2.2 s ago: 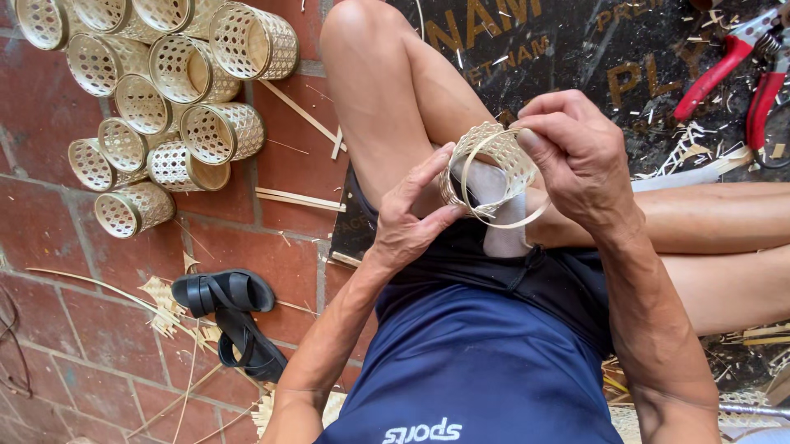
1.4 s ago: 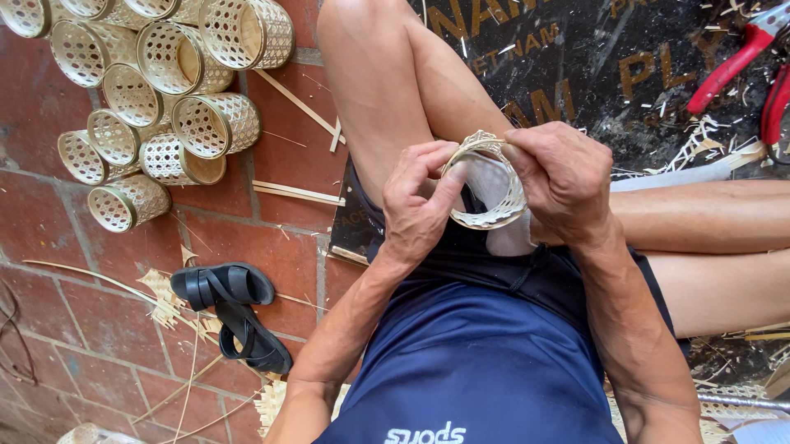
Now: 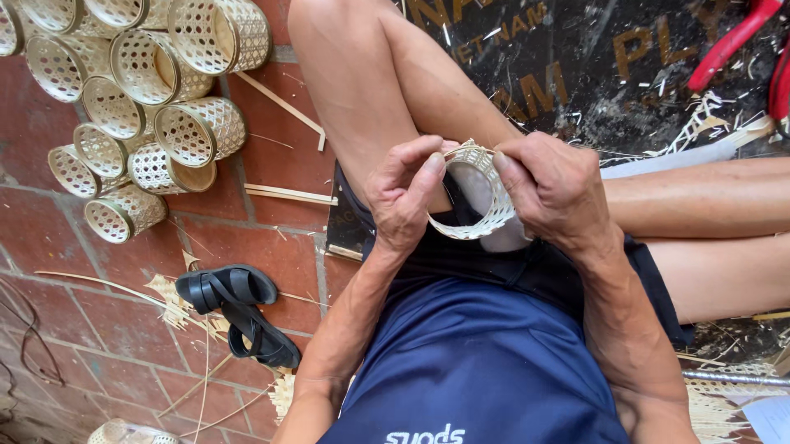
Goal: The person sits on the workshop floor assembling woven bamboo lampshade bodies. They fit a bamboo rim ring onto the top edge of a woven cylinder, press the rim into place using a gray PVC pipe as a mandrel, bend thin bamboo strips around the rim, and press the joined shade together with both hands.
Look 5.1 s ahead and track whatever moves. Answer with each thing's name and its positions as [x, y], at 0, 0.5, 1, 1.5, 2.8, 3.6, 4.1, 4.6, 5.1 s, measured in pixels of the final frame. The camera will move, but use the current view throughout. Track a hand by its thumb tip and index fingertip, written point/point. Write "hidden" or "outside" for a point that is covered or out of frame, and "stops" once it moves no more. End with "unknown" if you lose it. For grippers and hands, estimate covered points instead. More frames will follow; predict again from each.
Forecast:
woven bamboo cylinder: [469, 191] [460, 196] [458, 196] [459, 203] [439, 216] [586, 32] [579, 21] [589, 36] [595, 23]
bamboo rim ring: [467, 192] [458, 195] [456, 195] [454, 201] [433, 207] [588, 25] [581, 14] [589, 34] [595, 25]
left hand: [437, 162]/[437, 144] [425, 156]/[438, 119] [428, 158]/[436, 121] [423, 162]/[439, 128] [398, 194]/[392, 158] outside outside [554, 36]/[549, 14] [555, 58]/[594, 16]
right hand: [499, 159]/[502, 156] [487, 155]/[486, 152] [478, 155]/[483, 151] [478, 159]/[484, 156] [446, 177]/[441, 165] outside outside [623, 34]/[639, 30] [602, 65]/[607, 68]

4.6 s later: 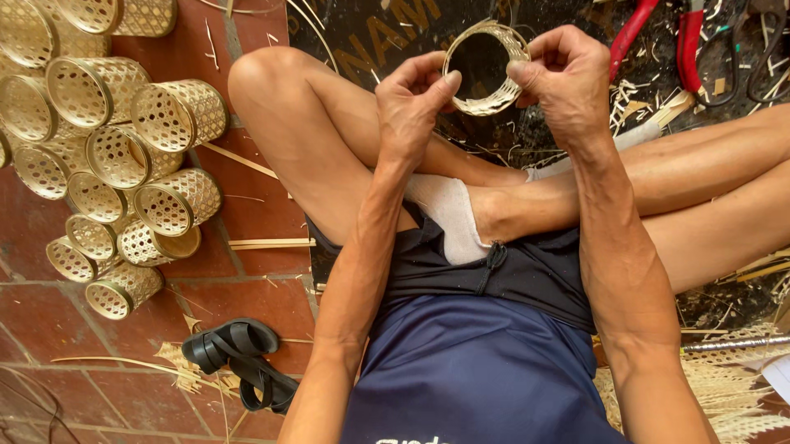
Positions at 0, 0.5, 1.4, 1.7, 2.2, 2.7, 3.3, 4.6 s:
woven bamboo cylinder: [485, 69] [480, 63] [466, 73] [463, 89] [498, 213] [532, 237] [536, 260] [495, 61]
bamboo rim ring: [485, 68] [480, 64] [422, 74] [420, 96] [476, 165] [520, 185] [498, 208] [495, 60]
left hand: [456, 75]/[450, 57] [458, 94]/[476, 59] [437, 131]/[442, 117] [444, 146]/[443, 132] [451, 193]/[472, 169] [494, 303]/[501, 162] [476, 232]/[488, 189] [501, 113]/[500, 105]
right hand: [511, 64]/[524, 58] [497, 93]/[501, 95] [501, 120]/[523, 106] [517, 127]/[526, 112] [534, 287]/[536, 137] [541, 278]/[549, 152] [555, 307]/[536, 187] [528, 74]/[537, 62]

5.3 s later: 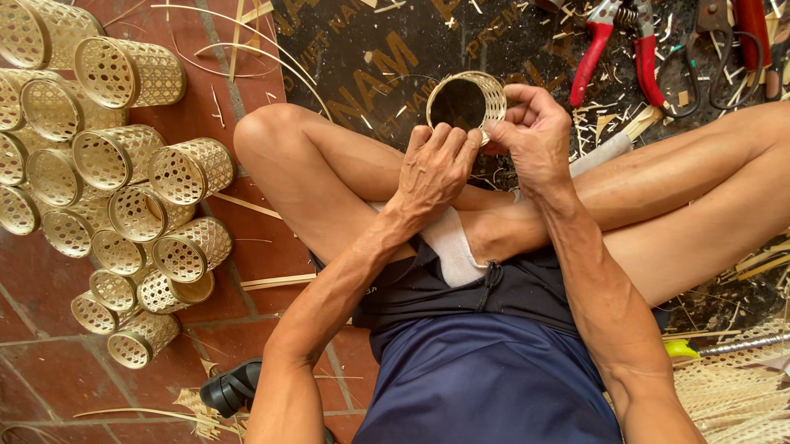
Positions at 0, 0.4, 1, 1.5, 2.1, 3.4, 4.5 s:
woven bamboo cylinder: [467, 109] [473, 119] [475, 120] [477, 116] [475, 106] [472, 124] [475, 107]
bamboo rim ring: [467, 107] [473, 117] [474, 119] [477, 115] [475, 104] [472, 123] [474, 113]
left hand: [469, 151]/[475, 132] [474, 158]/[478, 144] [444, 108]/[443, 101] [450, 129]/[441, 109] [454, 118]/[423, 95] [457, 73]/[444, 69] [451, 131]/[436, 120]
right hand: [488, 121]/[502, 92] [495, 130]/[499, 102] [488, 80]/[488, 78] [499, 115]/[503, 97] [496, 105]/[511, 73] [480, 100]/[498, 79] [496, 135]/[511, 106]

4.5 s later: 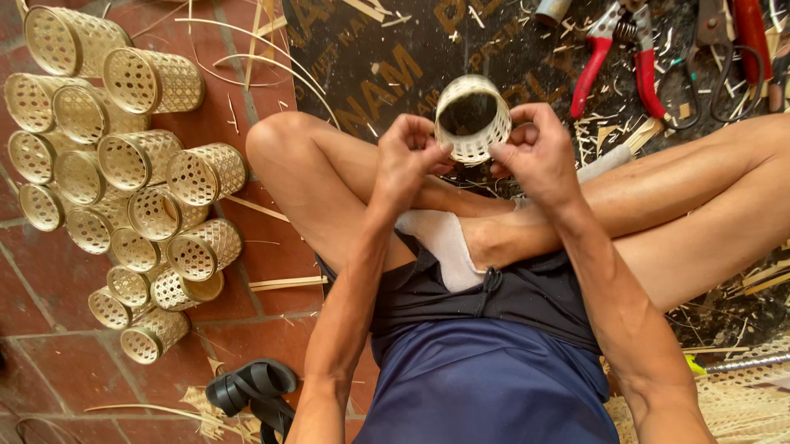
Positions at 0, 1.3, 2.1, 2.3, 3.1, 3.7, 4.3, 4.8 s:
left hand: [449, 142]/[435, 132] outside [375, 132]/[368, 127] [366, 135]/[361, 127] [372, 152]/[365, 147] [379, 149]/[371, 143] [381, 150]/[373, 146] [374, 157]/[366, 151]
right hand: [491, 146]/[507, 120] [557, 114]/[561, 101] outside outside outside outside outside outside

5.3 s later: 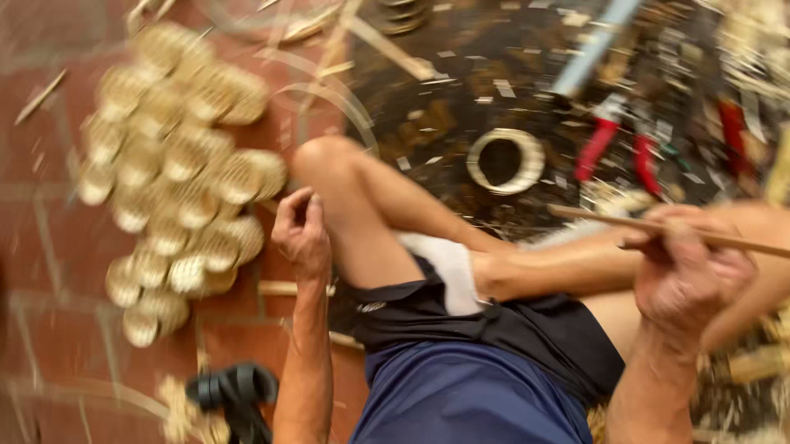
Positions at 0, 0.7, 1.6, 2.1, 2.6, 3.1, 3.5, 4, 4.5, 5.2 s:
gray PVC pipe: [596, 44] [596, 44] [620, 96] [469, 128] [439, 149] [548, 324] [497, 170] [524, 259] [512, 171] [499, 277]
thin bamboo strip: [673, 229] [722, 202] [687, 244] [571, 280] [506, 297] [464, 241] [481, 249] [472, 322] [466, 212] [464, 315]
left hand: [316, 201]/[314, 195] [431, 131]/[430, 122] [532, 197]/[535, 148] [426, 187]/[455, 199] [394, 211]/[439, 223] [452, 313]/[463, 305] [437, 221]/[466, 196] [458, 283]/[495, 334] [457, 226]/[463, 178] [457, 290]/[475, 328]
right hand: [679, 229]/[666, 231] [701, 185]/[697, 189] [692, 234]/[663, 213] [621, 320]/[609, 280] [644, 359]/[636, 342] [420, 175]/[421, 201] [521, 304]/[536, 279] [510, 255]/[491, 259] [473, 233]/[478, 228] [468, 308]/[491, 254]

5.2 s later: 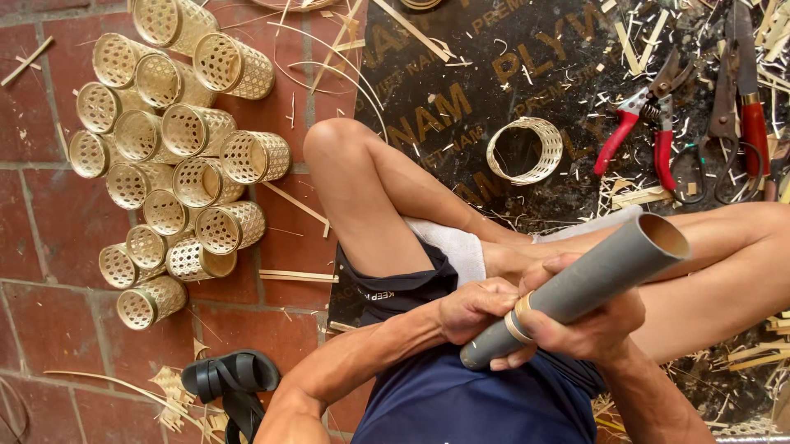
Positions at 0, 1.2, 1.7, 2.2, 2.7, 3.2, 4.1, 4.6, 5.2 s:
gray PVC pipe: [578, 287] [297, 72] stops
thin bamboo strip: [521, 321] [500, 192] [456, 168] [438, 176] [414, 168] [408, 168] [578, 189] [589, 234] [515, 172]
red-handled pruning shears: [644, 113] [644, 113] [644, 113] [682, 136] [534, 252] [546, 266] [622, 121] stops
left hand: [511, 294]/[529, 333] [386, 111]/[395, 104] [485, 206]/[499, 188] [477, 195]/[480, 187] [478, 206]/[475, 198] [472, 211]/[476, 210] [400, 152]/[432, 158] [443, 230]/[457, 231] [496, 187]/[496, 179]
right hand: [527, 314]/[555, 259] [486, 223]/[493, 215] [601, 118]/[679, 91] [647, 161]/[660, 125] [540, 270]/[532, 203] [550, 259]/[544, 228] [750, 207]/[717, 172] [698, 289]/[670, 284] [512, 199]/[525, 195]

